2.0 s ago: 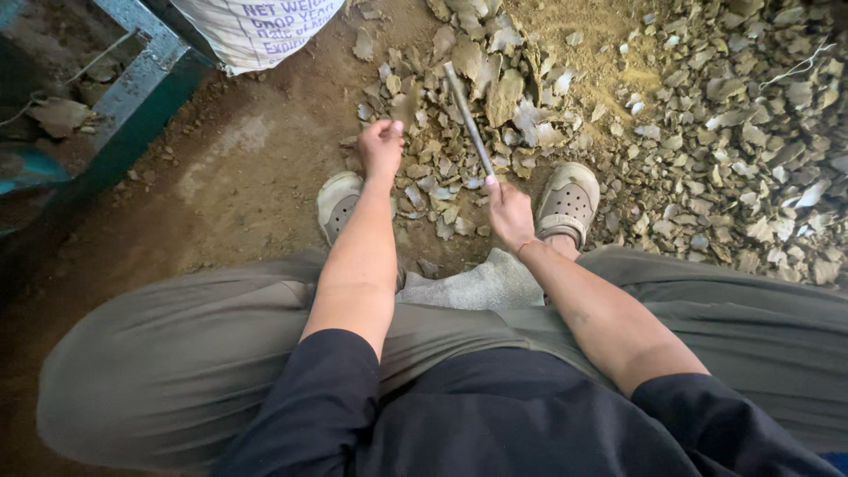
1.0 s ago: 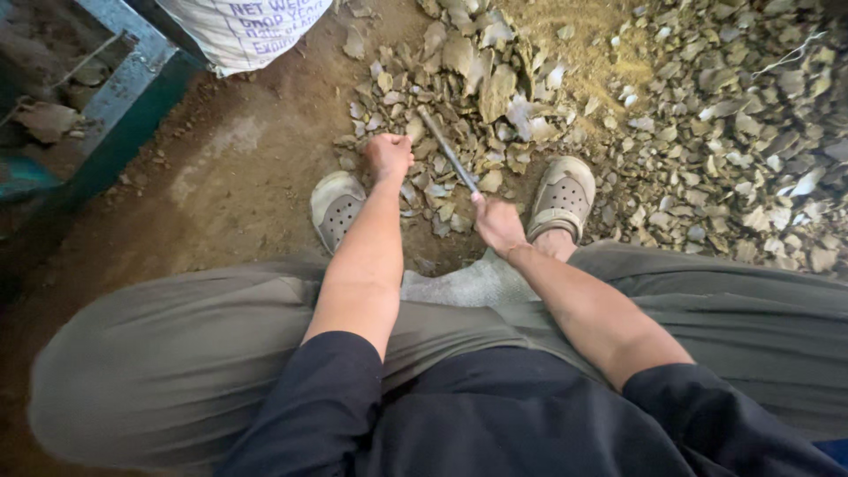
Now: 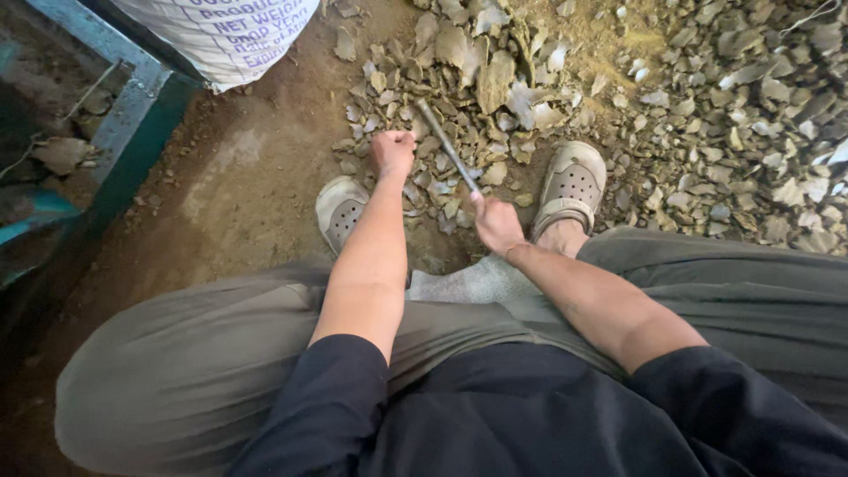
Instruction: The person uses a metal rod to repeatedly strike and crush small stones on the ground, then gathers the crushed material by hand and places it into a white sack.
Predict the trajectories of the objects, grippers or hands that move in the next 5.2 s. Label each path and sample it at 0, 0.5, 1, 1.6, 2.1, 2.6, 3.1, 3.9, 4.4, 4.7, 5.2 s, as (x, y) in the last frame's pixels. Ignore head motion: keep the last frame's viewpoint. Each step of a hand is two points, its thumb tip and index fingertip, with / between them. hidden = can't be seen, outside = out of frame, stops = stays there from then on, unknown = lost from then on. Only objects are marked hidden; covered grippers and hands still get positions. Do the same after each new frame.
metal rod: (450, 154) (443, 148) (453, 166) (455, 159) (451, 149) (453, 129) (450, 163) (456, 140) (462, 165) (463, 168) (474, 144)
rounded beige stone flake: (452, 46) (452, 46) (438, 51) (426, 79) (416, 127) (422, 123) hidden hidden hidden hidden hidden
gray-brown stone flake: (472, 61) (472, 61) (472, 61) (472, 61) (472, 61) (472, 61) (472, 61) (472, 61) (458, 53) (459, 43) (398, 73)
left hand: (412, 131)/(410, 138) (379, 106)/(380, 117) (441, 70)/(417, 30) (414, 78)/(409, 70) (409, 130)/(399, 130) (416, 136)/(412, 141) (414, 137)/(408, 137) (398, 130)/(399, 126) (460, 85)/(460, 77) (475, 83)/(472, 73) (404, 97)/(403, 79)
right hand: (475, 191)/(482, 208) (474, 193)/(485, 203) (479, 195)/(493, 214) (483, 193)/(499, 208) (480, 186)/(494, 206) (484, 186)/(489, 197) (480, 200)/(493, 210) (487, 188)/(495, 200) (482, 199)/(494, 204) (485, 195)/(501, 213) (496, 182)/(505, 200)

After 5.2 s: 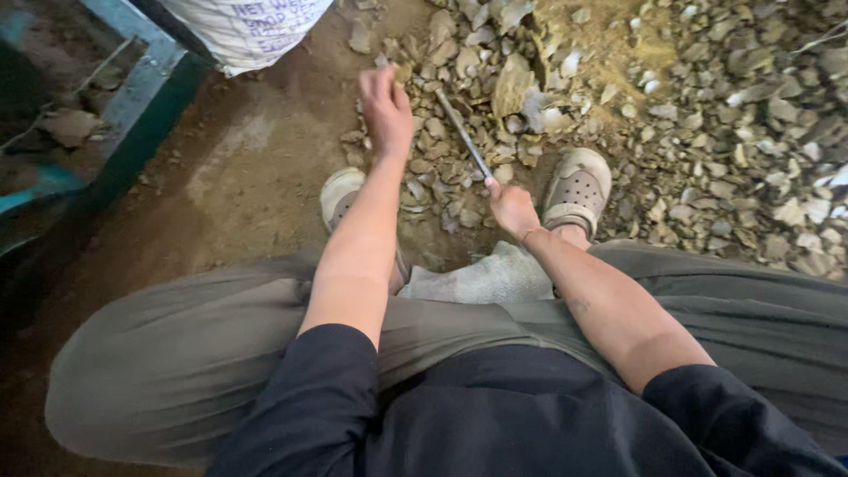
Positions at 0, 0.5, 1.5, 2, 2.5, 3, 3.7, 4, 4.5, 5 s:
metal rod: (468, 142) (465, 150) (456, 146) (453, 141) (486, 138) (519, 151) (457, 153) (460, 154) (454, 152) (461, 159)
gray-brown stone flake: (390, 69) (420, 126) (415, 119) hidden hidden hidden hidden hidden hidden hidden
left hand: (397, 92)/(397, 74) (417, 139)/(400, 110) (415, 131)/(405, 123) (413, 131)/(406, 119) (434, 109)/(434, 93) (455, 90)/(455, 77) (411, 130)/(406, 131) (419, 134)/(417, 135) (419, 133)/(418, 133) (410, 133)/(397, 119)
right hand: (489, 180)/(498, 199) (490, 190)/(496, 207) (479, 187)/(489, 202) (479, 187)/(490, 202) (505, 182)/(510, 201) (522, 199)/(515, 222) (479, 196)/(488, 212) (483, 197)/(491, 212) (481, 198)/(491, 217) (490, 202)/(500, 214)

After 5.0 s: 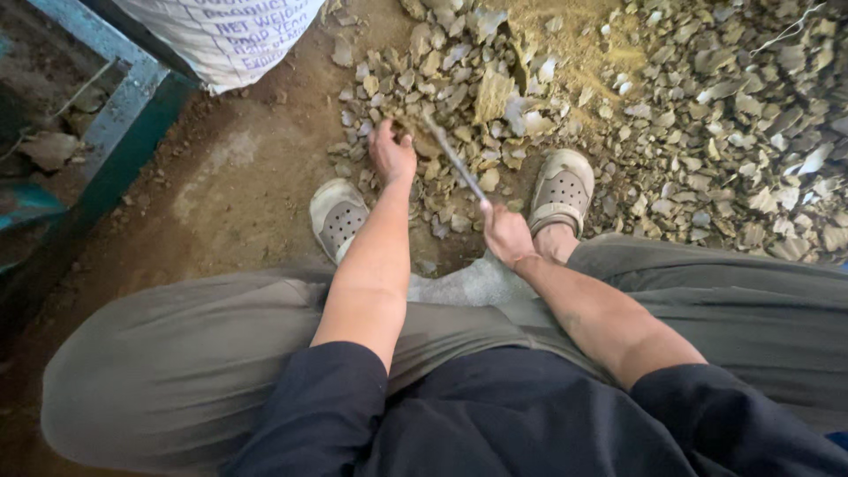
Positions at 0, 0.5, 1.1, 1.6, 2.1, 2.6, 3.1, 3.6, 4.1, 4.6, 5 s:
metal rod: (457, 163) (469, 144) (472, 115) (459, 134) (452, 128) (473, 147) (525, 199) (434, 159) (452, 143) (444, 178) (452, 157)
large tan stone flake: (493, 97) (493, 97) (493, 97) (493, 97) (493, 97) (493, 97) (477, 97) (388, 139) (388, 140) (398, 140) hidden
left hand: (407, 139)/(394, 126) (412, 137)/(404, 126) (422, 132)/(419, 121) (396, 122)/(389, 106) (395, 120)/(387, 107) (412, 106)/(406, 89) (475, 109)/(465, 104) (398, 141)/(393, 154) (396, 137)/(395, 146) (398, 142)/(399, 148) (391, 121)/(392, 123)
right hand: (487, 204)/(496, 215) (488, 192)/(495, 210) (492, 171)/(496, 191) (478, 177)/(484, 194) (474, 174)/(480, 193) (493, 196)/(488, 219) (532, 222)/(517, 246) (465, 199)/(469, 215) (473, 206)/(481, 215) (468, 208)/(478, 224) (473, 202)/(482, 220)

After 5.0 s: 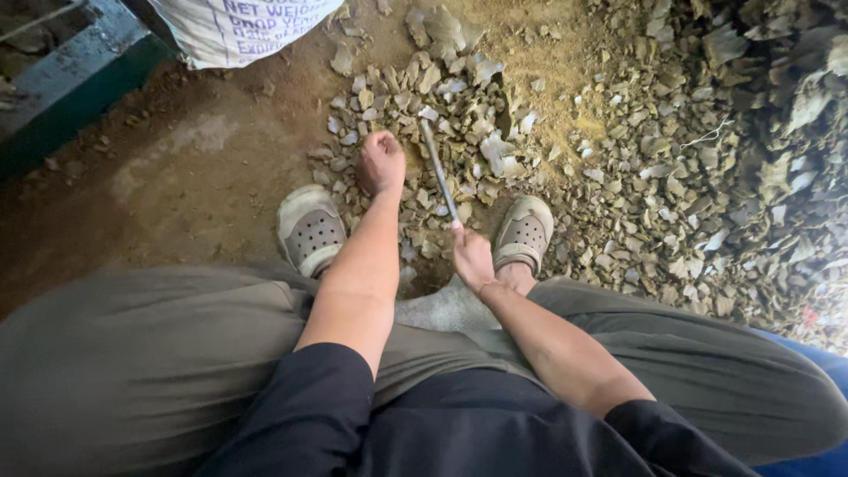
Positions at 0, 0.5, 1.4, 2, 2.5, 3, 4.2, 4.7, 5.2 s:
metal rod: (441, 179) (526, 202) (505, 217) (524, 279) (469, 202) (451, 213) (462, 195) (444, 210) (455, 200)
broad curved stone flake: (444, 29) (444, 29) (417, 34) (397, 158) (431, 169) hidden hidden hidden hidden
left hand: (389, 135)/(388, 137) (414, 53)/(402, 14) (432, 55)/(412, 14) (403, 172)/(378, 145) (417, 184)/(401, 171) (412, 181)/(405, 183) (388, 142)/(369, 130) (399, 167)/(390, 164) (393, 163)/(387, 165)
right hand: (457, 224)/(461, 243) (590, 237)/(596, 225) (556, 236)/(556, 228) (565, 298)/(566, 289) (483, 253)/(484, 268) (472, 257)/(473, 282) (477, 243)/(478, 261) (469, 248)/(475, 266) (479, 252)/(482, 267)

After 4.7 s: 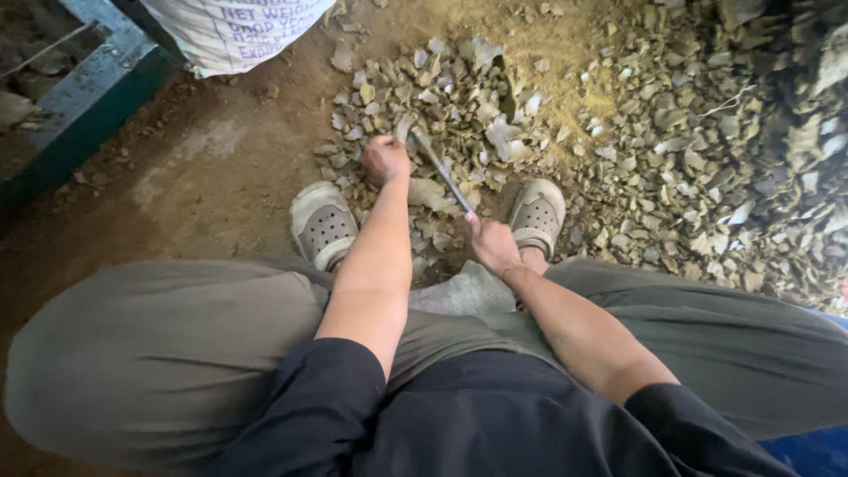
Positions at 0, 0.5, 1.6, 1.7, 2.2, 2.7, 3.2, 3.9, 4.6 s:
metal rod: (445, 176) (455, 165) (457, 180) (462, 180) (469, 146) (456, 160) (445, 185) (444, 181) (465, 164)
elongated beige stone flake: (431, 195) (431, 195) (431, 195) (446, 207) (406, 152) (415, 149) hidden hidden hidden
left hand: (402, 139)/(393, 137) (395, 135)/(390, 138) (426, 187)/(410, 185) (427, 187)/(411, 181) (392, 150)/(386, 148) (404, 154)/(396, 150) (399, 156)/(397, 154) (380, 162)/(379, 158) (404, 169)/(395, 161)
right hand: (472, 212)/(481, 231) (481, 215)/(488, 231) (483, 217)/(492, 236) (485, 215)/(488, 226) (493, 194)/(496, 213) (476, 212)/(483, 228) (473, 222)/(481, 238) (471, 221)/(481, 240) (481, 219)/(485, 231)

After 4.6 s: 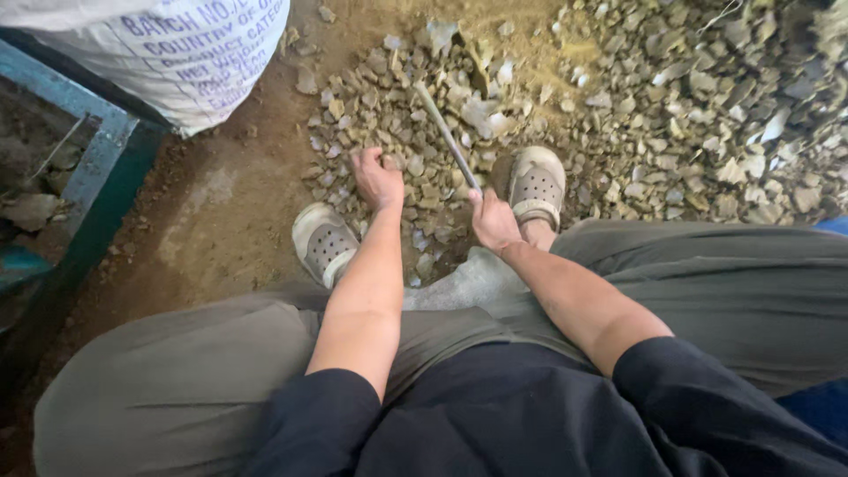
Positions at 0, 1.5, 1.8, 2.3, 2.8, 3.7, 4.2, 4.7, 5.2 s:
metal rod: (450, 142) (448, 179) (438, 160) (443, 156) (428, 158) (422, 169) (426, 148) (425, 150) (432, 164)
whitish stone flake: (480, 117) (417, 140) (410, 148) (413, 154) (378, 131) hidden hidden hidden hidden
left hand: (390, 160)/(380, 153) (384, 133)/(382, 139) (387, 130)/(364, 117) (392, 165)/(392, 139) (389, 156)/(378, 153) (381, 151)/(374, 149) (382, 147)/(377, 145) (387, 151)/(383, 146) (389, 151)/(384, 146)
right hand: (476, 195)/(484, 206) (456, 215)/(473, 232) (451, 203)/(465, 220) (459, 195)/(473, 218) (450, 194)/(465, 209) (453, 198)/(468, 215) (463, 196)/(470, 208) (458, 198)/(467, 208) (460, 196)/(475, 212)

